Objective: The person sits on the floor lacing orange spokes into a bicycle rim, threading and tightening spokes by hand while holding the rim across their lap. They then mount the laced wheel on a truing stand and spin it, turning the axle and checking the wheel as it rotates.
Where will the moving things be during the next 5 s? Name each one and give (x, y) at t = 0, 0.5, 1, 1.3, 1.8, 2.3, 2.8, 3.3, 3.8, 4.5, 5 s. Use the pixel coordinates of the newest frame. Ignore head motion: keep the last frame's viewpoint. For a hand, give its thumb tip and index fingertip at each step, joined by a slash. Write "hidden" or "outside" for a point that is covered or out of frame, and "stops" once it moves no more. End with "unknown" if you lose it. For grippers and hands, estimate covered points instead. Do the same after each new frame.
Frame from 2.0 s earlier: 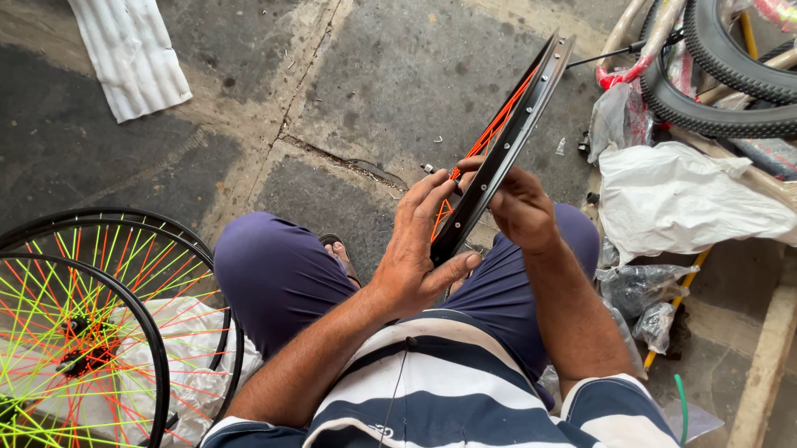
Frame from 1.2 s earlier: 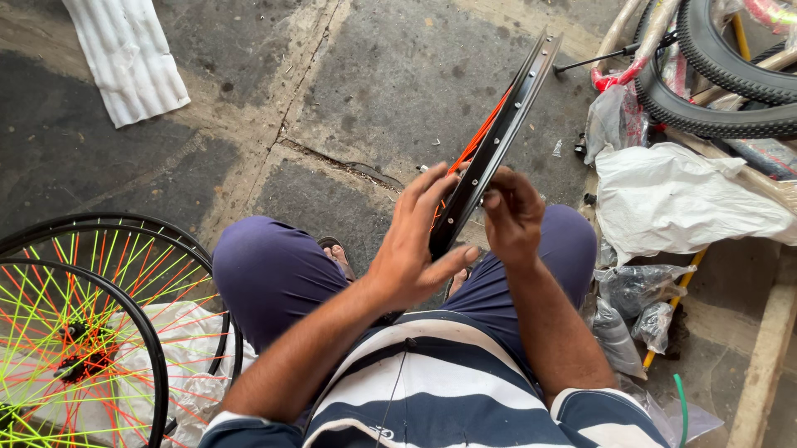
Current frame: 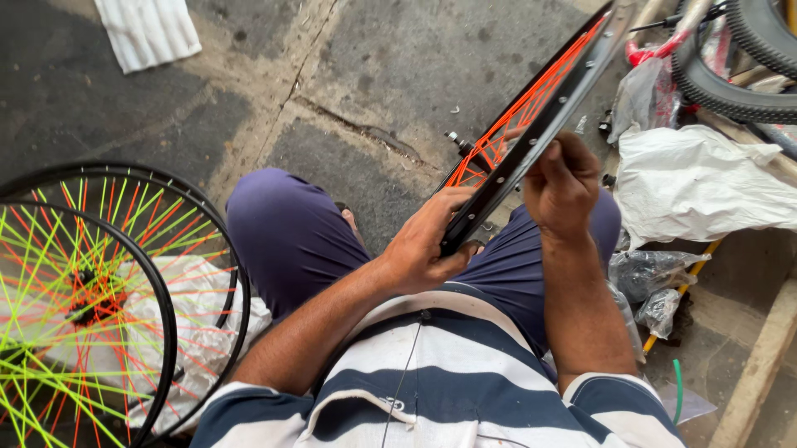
black bicycle wheel with orange spokes: (521, 134) (511, 145) (539, 161) (540, 156) (529, 157) (530, 151) (527, 151) (527, 148) (524, 149) (533, 141) (541, 145)
small metal spoke wrench: hidden (543, 168) (564, 204) (556, 199) (553, 200) (549, 191) (558, 180) (548, 186) hidden hidden hidden
left hand: (473, 247)/(476, 197) (481, 152)/(506, 143) (533, 164)/(549, 187) (500, 160)/(525, 196) (522, 163)/(537, 184) (505, 158)/(522, 171) (503, 136)/(540, 166) (493, 159)/(517, 166) (497, 152)/(522, 143) (487, 246)/(498, 193) (483, 255)/(491, 208)
right hand: (557, 155)/(540, 138) (523, 172)/(538, 141) (548, 209)/(550, 155) (513, 169)/(549, 181) (526, 204)/(532, 150) (523, 164)/(547, 178) (529, 196)/(529, 152) (512, 158)/(542, 173) (517, 172)/(536, 166) (543, 154)/(546, 146) (548, 141)/(521, 135)

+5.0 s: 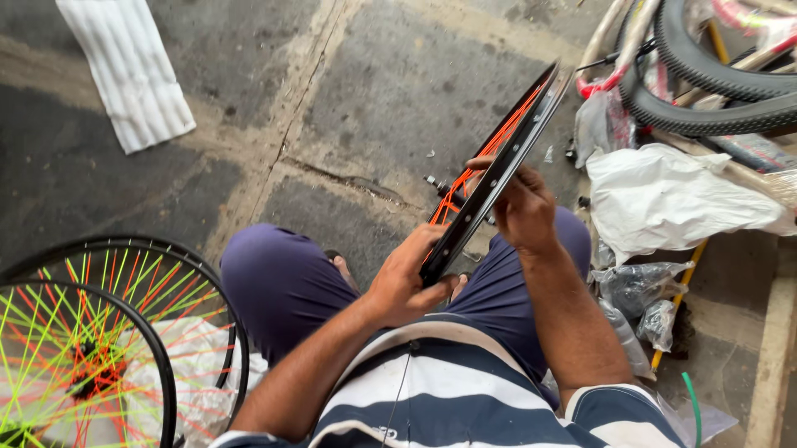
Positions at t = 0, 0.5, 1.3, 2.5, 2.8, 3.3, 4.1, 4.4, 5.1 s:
black bicycle wheel with orange spokes: (492, 177) (494, 167) (506, 159) (499, 158) (497, 154) (494, 160) (488, 173) (486, 174) (492, 161)
left hand: (455, 280)/(455, 236) (469, 269)/(452, 212) (492, 254)/(460, 216) (485, 257)/(452, 228) (475, 253)/(449, 222) (476, 243)/(450, 215) (469, 245)/(451, 219) (464, 254)/(444, 225) (472, 260)/(444, 232)
right hand: (500, 172)/(477, 170) (472, 177)/(493, 181) (473, 188)/(505, 180) (474, 197)/(482, 188) (495, 203)/(476, 173) (488, 188)/(473, 164) (471, 210)/(463, 171) (463, 192)/(487, 200) (468, 214)/(471, 176)

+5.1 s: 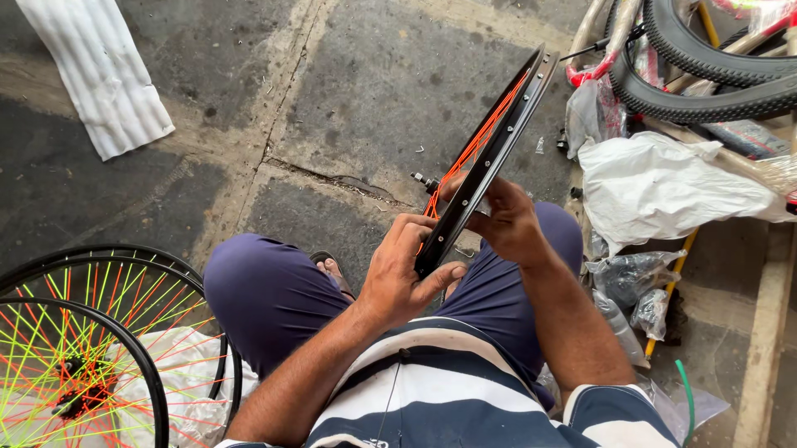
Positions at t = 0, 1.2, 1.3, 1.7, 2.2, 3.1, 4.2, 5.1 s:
black bicycle wheel with orange spokes: (481, 168) (475, 170) (473, 168) (468, 185) (466, 187) (480, 165) (471, 162) (468, 164)
small metal spoke wrench: hidden hidden hidden (485, 236) (483, 232) hidden (479, 205) (466, 217)
left hand: (463, 272)/(434, 242) (444, 282)/(432, 207) (442, 282)/(430, 206) (436, 211)/(466, 206) (397, 195)/(454, 200) (442, 267)/(443, 191) (445, 268)/(435, 200) (454, 277)/(424, 206)
right hand: (457, 223)/(459, 184) (476, 215)/(459, 198) (461, 230)/(455, 205) (457, 236)/(452, 209) (445, 237)/(454, 211) (479, 195)/(466, 175) (487, 208)/(492, 190) (446, 218)/(452, 205)

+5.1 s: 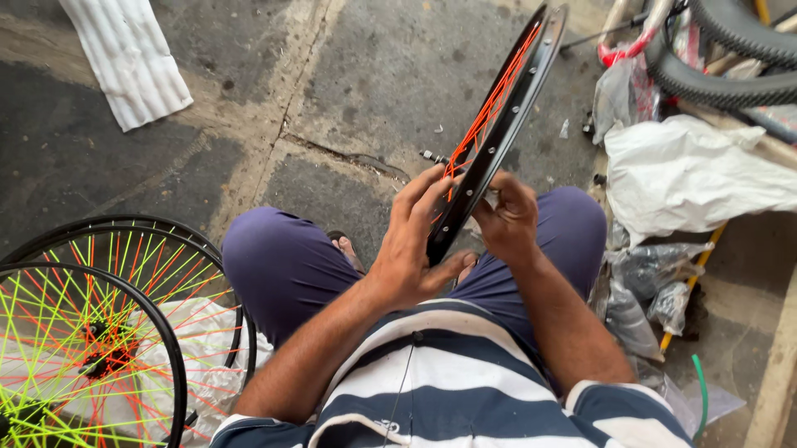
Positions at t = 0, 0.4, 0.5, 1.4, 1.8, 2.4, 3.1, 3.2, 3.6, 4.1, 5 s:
black bicycle wheel with orange spokes: (491, 141) (487, 138) (488, 137) (493, 138) (495, 139) (474, 154) (495, 144) (497, 143) (491, 143) stops
small metal spoke wrench: (486, 196) (478, 203) (482, 198) (499, 189) (497, 191) (501, 165) (501, 197) (503, 201) (500, 198) (497, 193) (485, 198)
left hand: (470, 257)/(444, 182) (472, 250)/(430, 170) (472, 250)/(430, 170) (458, 245)/(458, 165) (460, 254)/(455, 172) (478, 200)/(469, 109) (463, 264)/(441, 175) (465, 262)/(449, 174) (464, 261)/(439, 175) (472, 256)/(440, 175) (479, 248)/(438, 156)
right hand: (464, 197)/(471, 184) (468, 211)/(453, 173) (461, 216)/(458, 177) (493, 195)/(498, 175) (472, 204)/(478, 162) (511, 167)/(505, 156) (468, 205)/(482, 177) (461, 184)/(497, 187) (487, 203)/(483, 180) (462, 197)/(462, 170) (474, 195)/(487, 182)

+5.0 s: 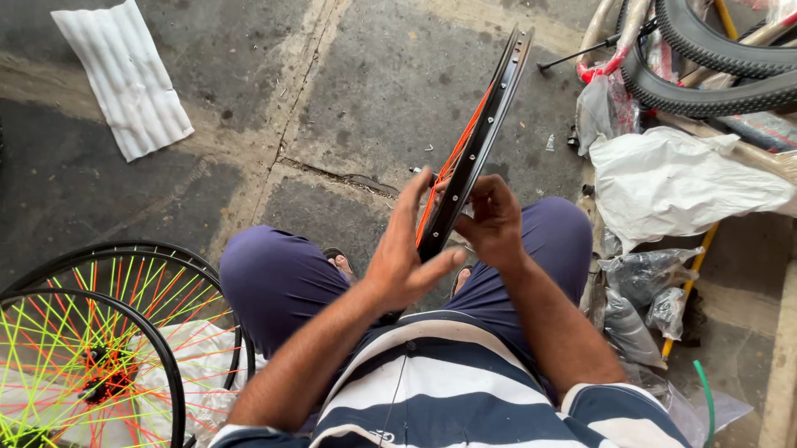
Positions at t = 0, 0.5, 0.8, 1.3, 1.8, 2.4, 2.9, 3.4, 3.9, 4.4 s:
black bicycle wheel with orange spokes: (468, 156) (478, 158) (472, 156) (460, 165) (473, 161) (471, 165) (469, 167) (473, 176) (457, 183) (448, 138)
small metal spoke wrench: (468, 209) hidden hidden hidden hidden hidden (479, 197) (495, 185) (511, 173) (514, 138)
left hand: (462, 255)/(419, 171) (449, 260)/(443, 182) (445, 268)/(419, 185) (472, 213)/(444, 125) (440, 261)/(438, 190) (439, 267)/(417, 188) (443, 263)/(422, 187) (443, 265)/(415, 184) (443, 230)/(431, 170) (472, 127)/(447, 99)
right hand: (457, 206)/(469, 194) (487, 200)/(494, 184) (479, 184)/(459, 169) (472, 177)/(464, 172) (489, 187)/(477, 171) (476, 209)/(461, 169) (467, 199)/(469, 178) (471, 202)/(454, 167) (502, 184)/(522, 157) (493, 124)/(502, 121)

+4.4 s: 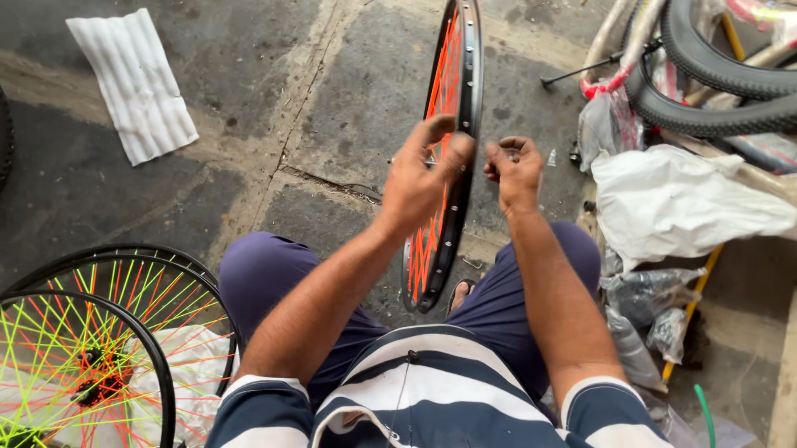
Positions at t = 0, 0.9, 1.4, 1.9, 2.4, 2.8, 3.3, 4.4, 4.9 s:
black bicycle wheel with orange spokes: (442, 156) (464, 130) (426, 145) (429, 150) (429, 149) (427, 150) (418, 156) (391, 150) (389, 127)
left hand: (466, 146)/(442, 117) (412, 121)/(409, 119) (395, 116)/(391, 138) (396, 128)/(395, 147) (394, 128)/(395, 149) (394, 129)/(394, 150) (396, 137)/(387, 154) (353, 160)/(326, 116) (313, 173)/(320, 186)
right hand: (491, 141)/(500, 138) (474, 107)/(461, 115) (449, 117)/(443, 133) (446, 125)/(441, 140) (448, 131)/(440, 137) (445, 131)/(438, 140) (439, 137)/(435, 152) (440, 152)/(447, 159) (467, 131)/(470, 139)

